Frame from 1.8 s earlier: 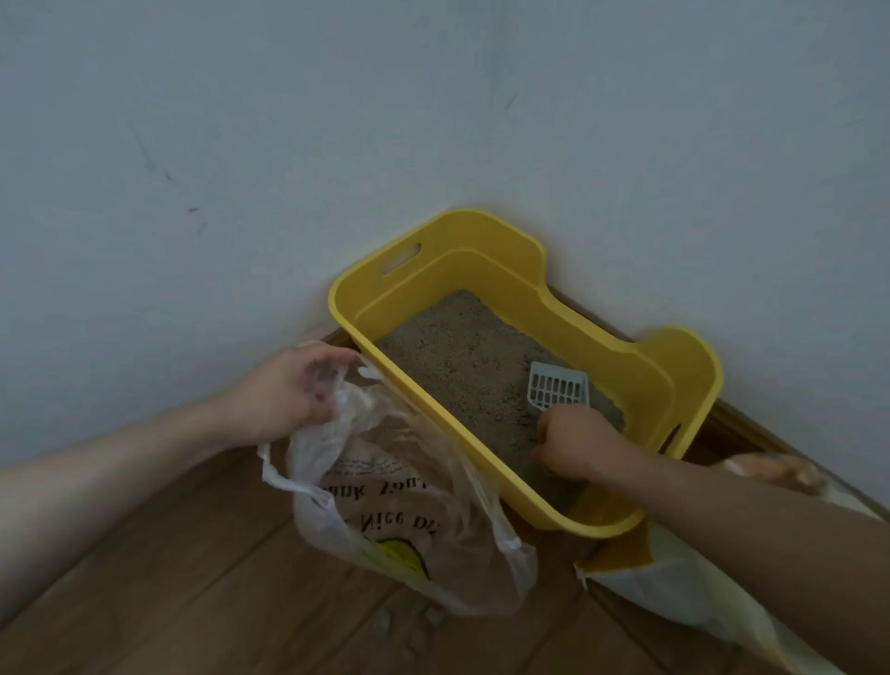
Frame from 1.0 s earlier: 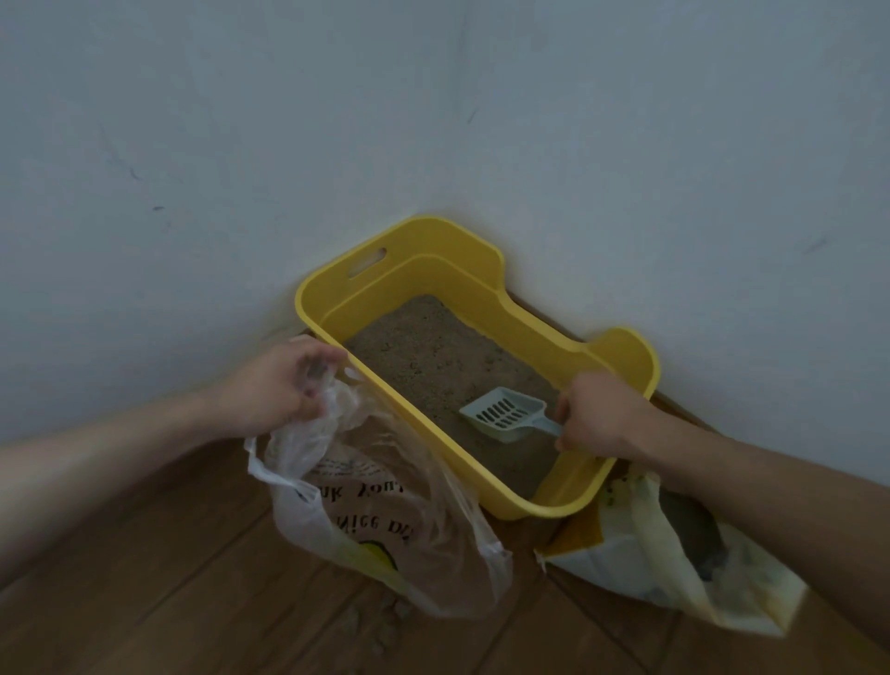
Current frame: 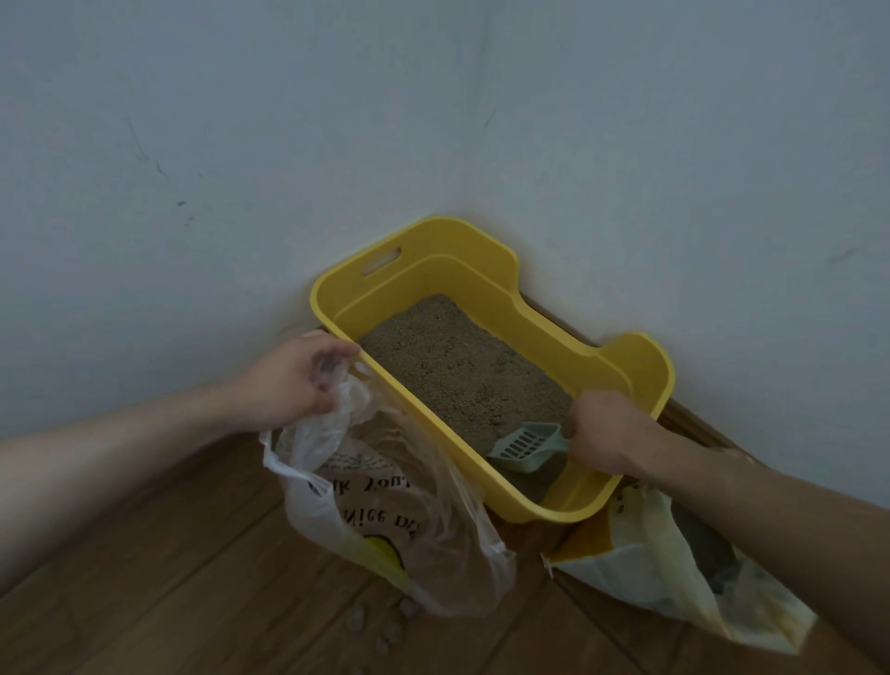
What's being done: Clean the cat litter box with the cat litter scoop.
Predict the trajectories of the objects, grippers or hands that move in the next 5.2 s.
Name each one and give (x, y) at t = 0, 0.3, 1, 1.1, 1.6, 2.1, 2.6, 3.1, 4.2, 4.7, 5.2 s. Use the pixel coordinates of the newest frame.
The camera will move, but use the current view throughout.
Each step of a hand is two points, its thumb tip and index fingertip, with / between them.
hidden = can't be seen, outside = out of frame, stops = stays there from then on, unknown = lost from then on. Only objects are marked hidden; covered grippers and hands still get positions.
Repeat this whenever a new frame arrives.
light blue slotted litter scoop: (540, 444) (530, 440) (489, 411) (490, 413) (459, 382) (421, 352) (424, 353) (449, 351) (408, 447) (382, 446) (390, 445)
translucent plastic bag with smiley print: (387, 493) (388, 492) (380, 488) (381, 488) (381, 480) (372, 460) (376, 468) (380, 477) (377, 502) (367, 495) (371, 505)
left hand: (336, 403)/(361, 352) (337, 401)/(361, 351) (341, 395)/(363, 344) (342, 396)/(363, 345) (340, 395)/(362, 342) (340, 394)/(361, 342) (339, 392)/(364, 339) (329, 395)/(352, 342) (309, 410)/(344, 343) (290, 419)/(338, 354) (287, 421)/(333, 355)
right hand: (572, 442)/(572, 441) (563, 449)/(566, 443) (516, 432)/(515, 421) (529, 434)/(519, 426) (492, 398)/(487, 401) (446, 371)/(447, 369) (462, 377)/(459, 378) (491, 378)/(486, 373) (474, 460)/(460, 448) (451, 441)/(442, 452) (459, 436)/(467, 464)

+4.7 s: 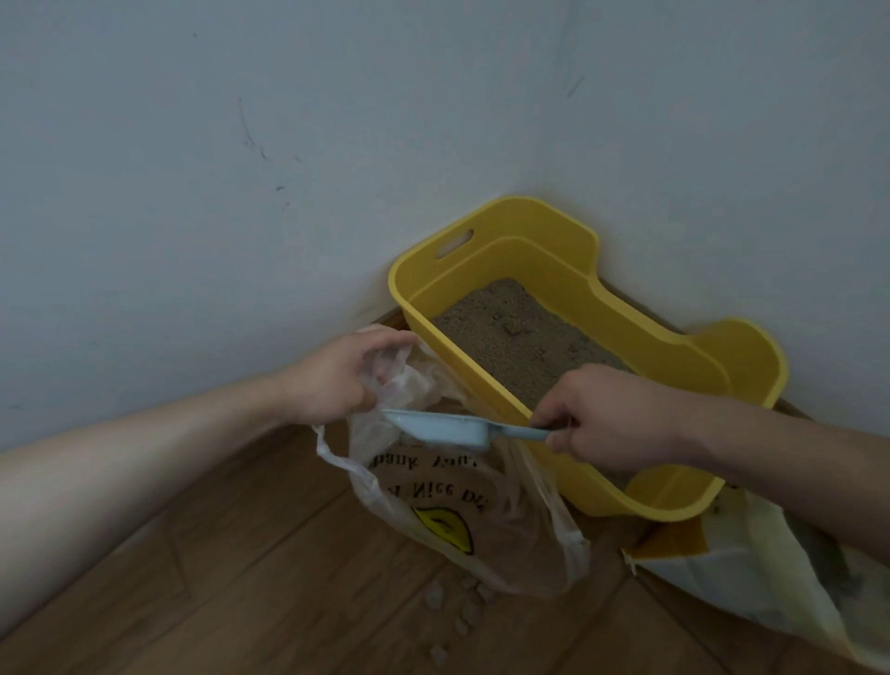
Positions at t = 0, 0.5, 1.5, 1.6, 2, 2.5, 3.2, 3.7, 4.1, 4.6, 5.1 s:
light blue slotted litter scoop: (467, 430) (475, 430) (558, 367) (576, 366) (636, 384) (630, 404) (536, 338) (503, 326) (504, 325) (516, 315) (524, 320)
translucent plastic bag with smiley print: (448, 477) (452, 488) (460, 465) (462, 466) (459, 463) (454, 457) (448, 437) (445, 425) (446, 429) (446, 436) (451, 450)
left hand: (373, 400)/(418, 337) (371, 402)/(413, 338) (384, 384)/(424, 321) (389, 382)/(429, 319) (394, 379)/(434, 317) (395, 375)/(428, 313) (402, 374)/(433, 310) (404, 375)/(435, 311) (403, 374)/(436, 311) (404, 373)/(435, 307) (388, 383)/(423, 315)
right hand: (540, 429)/(529, 440) (548, 423)/(558, 453) (620, 393)/(606, 374) (639, 390)/(627, 377) (695, 383)/(711, 398) (658, 399)/(672, 412) (567, 350)/(562, 350) (532, 346)/(527, 342) (533, 343)/(530, 336) (556, 340)/(553, 326) (570, 344)/(562, 330)

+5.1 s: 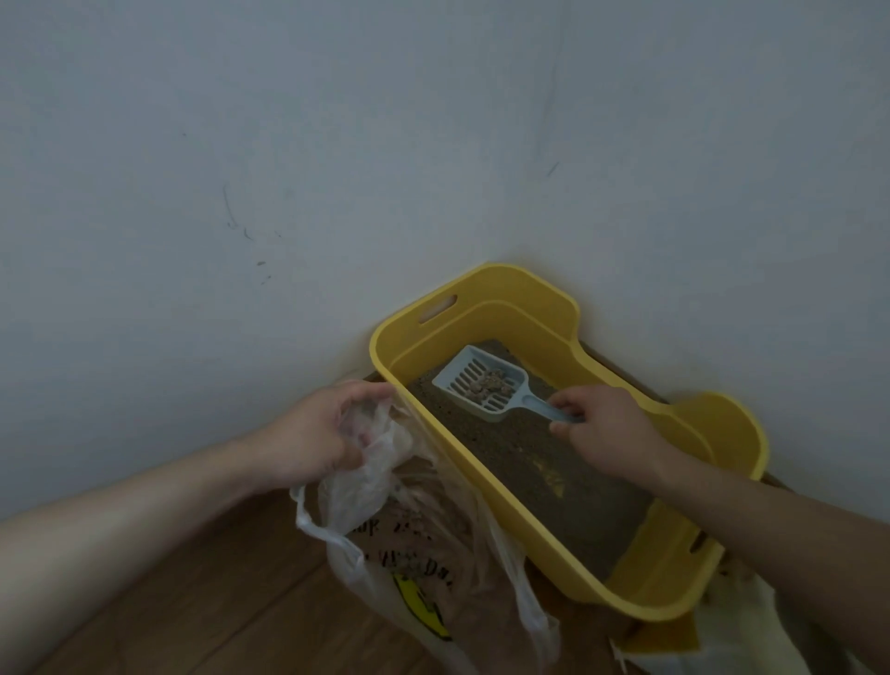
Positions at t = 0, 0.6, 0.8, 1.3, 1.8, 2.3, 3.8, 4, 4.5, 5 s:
light blue slotted litter scoop: (503, 391) (471, 475) (461, 508) (442, 497) (448, 490) (453, 479) (455, 511) (461, 495) (522, 437) (591, 436)
translucent plastic bag with smiley print: (424, 536) (414, 553) (414, 559) (412, 561) (410, 558) (410, 556) (411, 576) (410, 565) (422, 556) (442, 550)
left hand: (361, 460)/(401, 388) (327, 471)/(371, 398) (323, 472)/(370, 398) (318, 480)/(366, 406) (316, 484)/(366, 409) (318, 480)/(365, 409) (319, 488)/(369, 414) (320, 488)/(369, 415) (344, 474)/(397, 405) (398, 454)/(425, 388)
right hand: (550, 418)/(542, 403) (549, 483)/(525, 471) (539, 495)/(515, 495) (514, 482)/(521, 516) (514, 478)/(530, 517) (520, 471)/(519, 504) (529, 503)/(505, 496) (536, 490)/(514, 482) (590, 453)/(577, 444) (649, 450)/(642, 449)

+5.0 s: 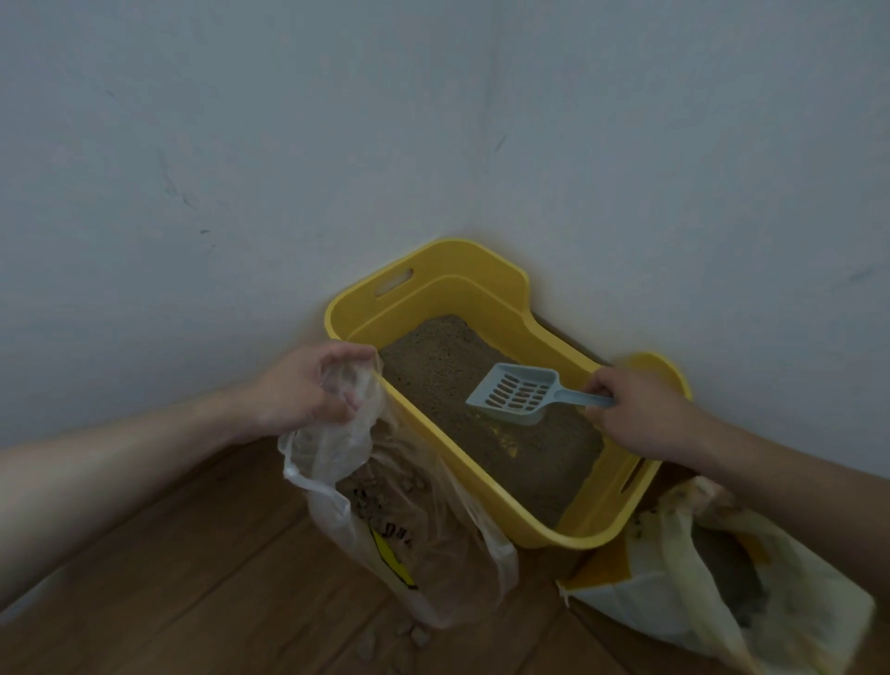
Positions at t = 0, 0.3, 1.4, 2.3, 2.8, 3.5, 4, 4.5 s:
light blue slotted litter scoop: (535, 392) (573, 413) (526, 384) (470, 339) (468, 346) (458, 346) (466, 346) (468, 338)
translucent plastic bag with smiley print: (396, 501) (399, 499) (390, 485) (373, 463) stops
left hand: (352, 415)/(378, 352) (357, 411)/(382, 352) (362, 400)/(384, 348) (357, 391)/(387, 355) (362, 389)/(389, 360) stops
right hand: (586, 402)/(580, 401) (618, 413)/(623, 431) (558, 392)/(562, 404) (499, 355)/(497, 366) (491, 362)/(488, 351) (483, 365)/(481, 357) (495, 364)/(492, 360) (496, 355)/(497, 347)

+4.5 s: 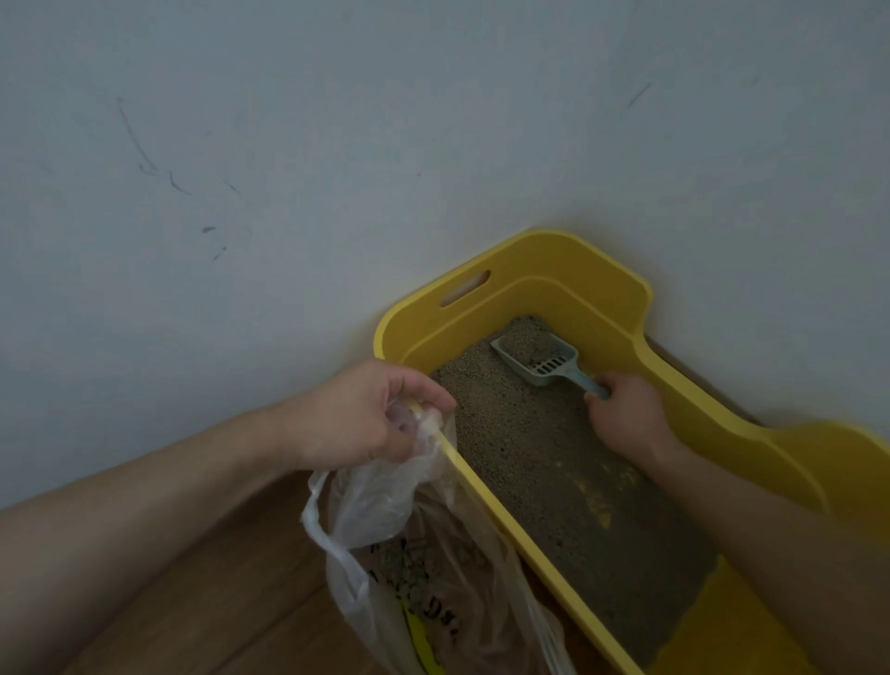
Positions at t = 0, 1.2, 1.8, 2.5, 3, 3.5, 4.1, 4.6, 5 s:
light blue slotted litter scoop: (552, 360) (548, 357) (513, 382) (427, 554) (421, 538) (430, 531) (429, 530) (499, 464) (541, 394)
translucent plastic bag with smiley print: (428, 560) (430, 582) (395, 624) (378, 650) (375, 646) (379, 644) (388, 634) (386, 616) (406, 599)
left hand: (422, 448)/(458, 406) (418, 453)/(455, 402) (341, 502)/(371, 418) (259, 546)/(300, 447) (239, 546)/(286, 453) (251, 538)/(293, 442) (260, 533)/(304, 436) (278, 512)/(318, 431) (316, 485)/(357, 410)
right hand: (590, 389)/(590, 375) (592, 400)/(585, 382) (589, 439)/(568, 421) (522, 603)/(495, 594) (499, 563)/(468, 576) (518, 563)/(481, 574) (536, 580)/(505, 610) (613, 562)/(578, 527) (608, 473)/(596, 458)

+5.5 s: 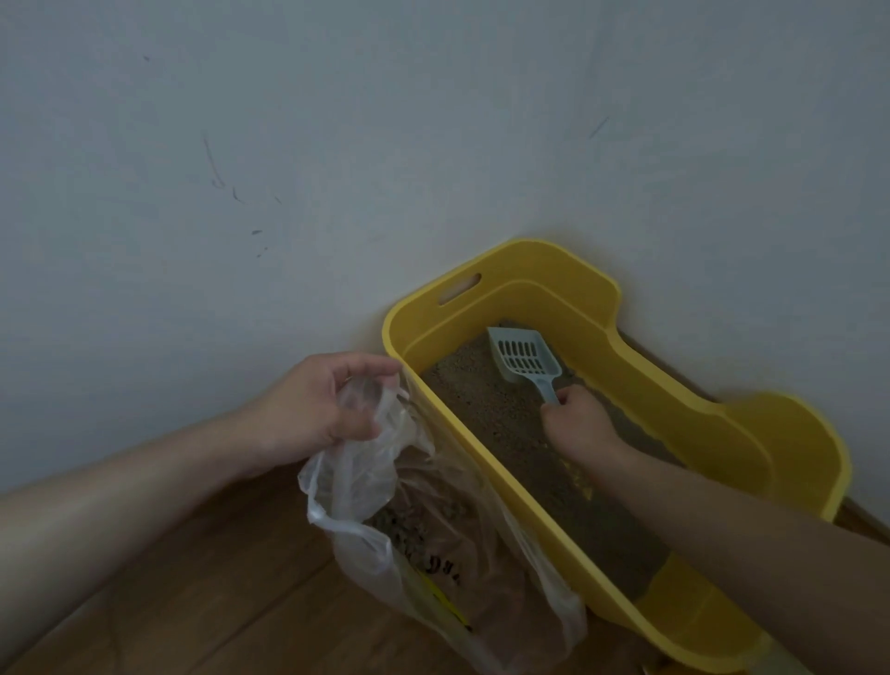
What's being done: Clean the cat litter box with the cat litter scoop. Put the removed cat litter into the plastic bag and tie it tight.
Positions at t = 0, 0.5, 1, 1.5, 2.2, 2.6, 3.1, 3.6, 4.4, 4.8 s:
light blue slotted litter scoop: (533, 366) (516, 367) (516, 373) (516, 377) (516, 377) (516, 377) (516, 377) (516, 377) hidden hidden
translucent plastic bag with smiley print: (431, 532) (431, 526) (425, 535) (406, 541) (375, 570) (365, 578) (363, 589) (340, 567) (335, 612) (316, 638)
left hand: (382, 429)/(406, 372) (370, 433)/(401, 377) (367, 436)/(395, 377) (333, 462)/(372, 394) (256, 531)/(312, 421) (248, 535)/(293, 419) (229, 542)/(226, 497) (236, 468)/(241, 399) (341, 393)/(306, 386) (388, 393)/(353, 353)
right hand: (548, 403)/(546, 402) (496, 396)/(506, 408) (511, 401)/(520, 409) (495, 388)/(518, 362) (430, 575)/(440, 500) (490, 631)/(473, 581) (484, 613)/(480, 555) (441, 524)/(431, 462) (342, 476)/(358, 367) (335, 456)/(358, 478)

